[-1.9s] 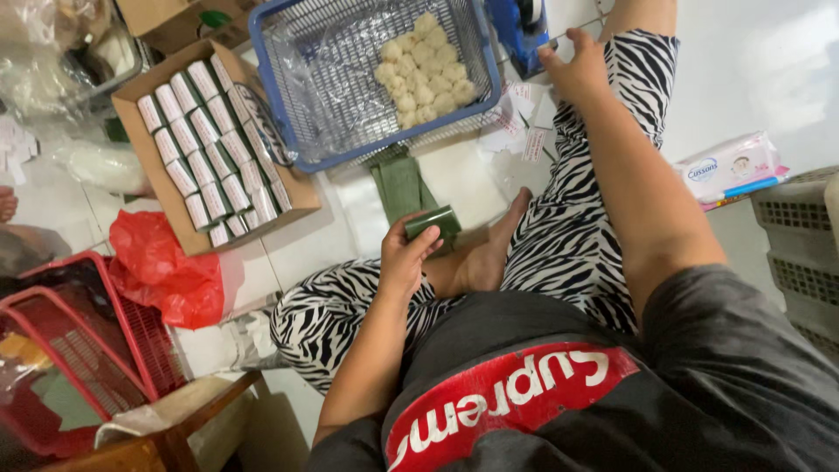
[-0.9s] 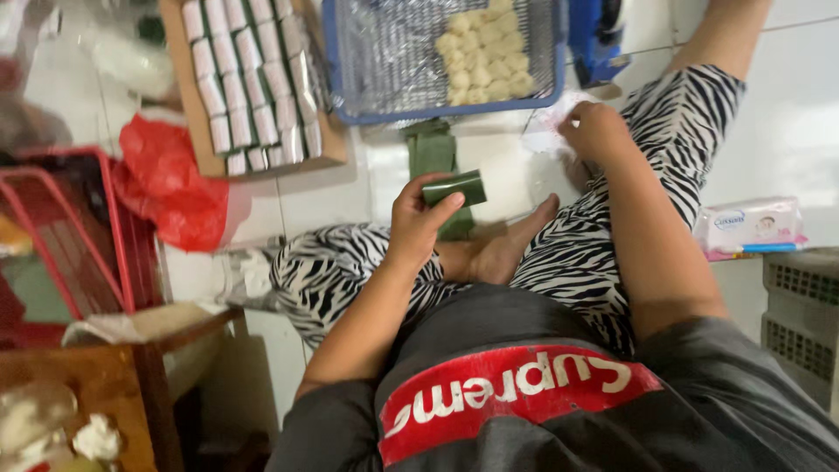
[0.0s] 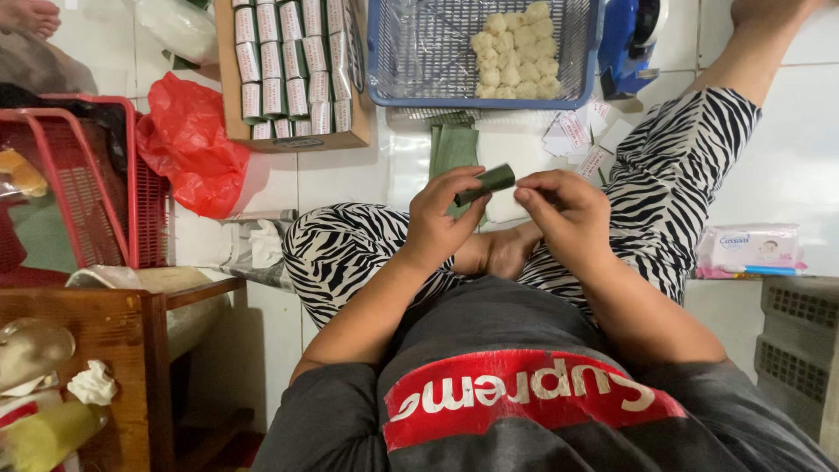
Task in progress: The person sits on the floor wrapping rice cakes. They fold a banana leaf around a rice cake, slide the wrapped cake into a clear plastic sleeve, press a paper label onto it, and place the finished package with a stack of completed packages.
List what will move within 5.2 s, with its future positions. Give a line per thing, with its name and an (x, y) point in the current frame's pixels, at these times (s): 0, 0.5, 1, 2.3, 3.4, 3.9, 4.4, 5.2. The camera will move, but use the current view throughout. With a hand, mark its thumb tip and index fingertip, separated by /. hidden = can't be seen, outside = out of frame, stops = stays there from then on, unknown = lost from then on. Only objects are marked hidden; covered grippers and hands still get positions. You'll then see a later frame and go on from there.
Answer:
banana-leaf wrapped rice cake: (485, 184) (480, 174) (480, 178) (489, 213) (442, 197) (296, 125) (296, 124) (297, 95)
white paper label with red print: hidden (482, 171) (482, 174) (489, 209) hidden hidden hidden (298, 92)
left hand: (487, 200)/(477, 181) (471, 203)/(480, 197) (472, 204)/(482, 197) (481, 241)/(476, 200) (442, 227)/(442, 178) (301, 144)/(293, 118) (305, 141)/(301, 117) (318, 141)/(291, 105)
right hand: (521, 192)/(524, 182) (495, 194)/(506, 148) (497, 188)/(492, 162) (503, 235)/(498, 192) (467, 217)/(466, 145) (489, 203)/(494, 141) (500, 185)/(512, 128) (497, 193)/(501, 144)

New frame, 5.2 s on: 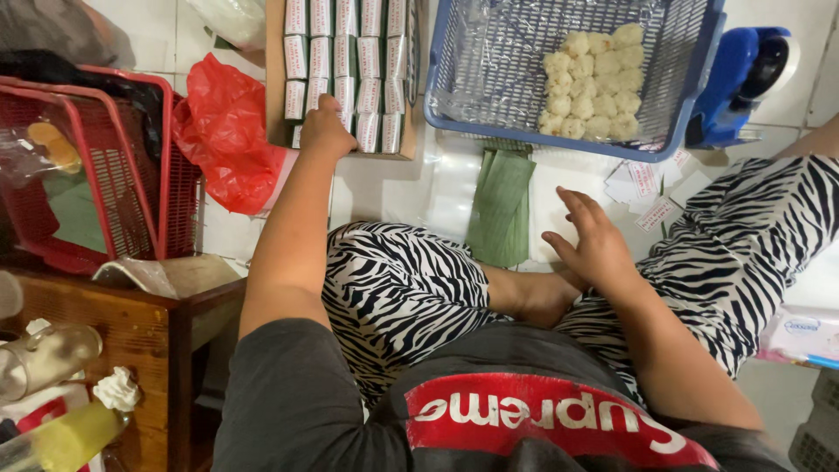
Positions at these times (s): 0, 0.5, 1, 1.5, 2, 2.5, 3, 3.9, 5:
clear plastic sheet: (558, 186) (558, 186) (558, 186) (571, 209) (569, 209) (577, 219) (552, 202) (656, 2) (648, 16)
left hand: (359, 146)/(335, 103) (507, 216)/(513, 180) (531, 223)/(524, 183) (535, 236)/(555, 209) (534, 243)/(552, 209) (559, 200)/(560, 201) (533, 186)/(525, 186) (550, 191)/(548, 150) (546, 205)/(548, 151)
right hand: (546, 238)/(561, 187) (570, 204)/(613, 200) (586, 190)/(592, 182) (577, 189)/(583, 188) (578, 189)/(582, 188) (591, 194)/(581, 198) (574, 202)/(595, 205) (618, 17)/(621, 2) (622, 44)/(624, 42)

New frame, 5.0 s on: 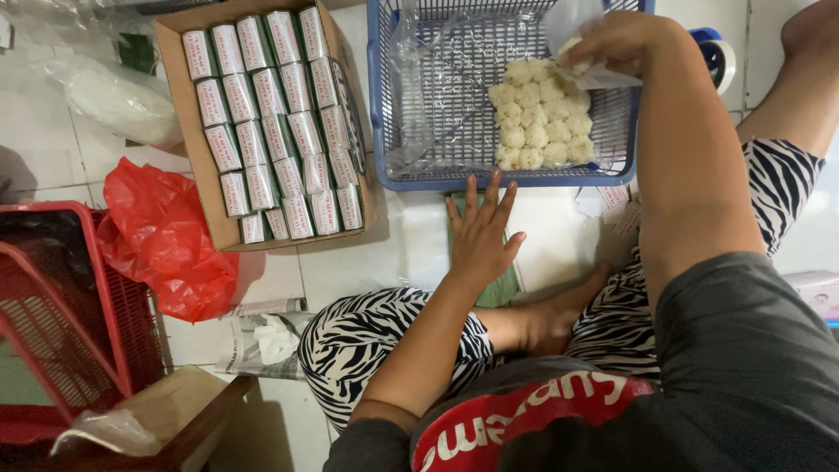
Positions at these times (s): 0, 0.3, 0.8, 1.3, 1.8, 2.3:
clear plastic sheet: (582, 42) (535, 94) (528, 251) (518, 288) (518, 285) (543, 308)
pale rice cake ball: (574, 55) (536, 116) (509, 250) (508, 267) (518, 291) (535, 303)
left hand: (523, 236)/(513, 184) (522, 215)/(488, 168) (482, 241)/(516, 215) (482, 257)/(516, 236) (489, 255)/(523, 245) (514, 326)/(549, 267)
right hand: (558, 63)/(558, 58) (544, 135)/(526, 85) (517, 265)/(507, 213) (527, 315)/(565, 266) (536, 325)/(524, 294) (586, 335)/(587, 328)

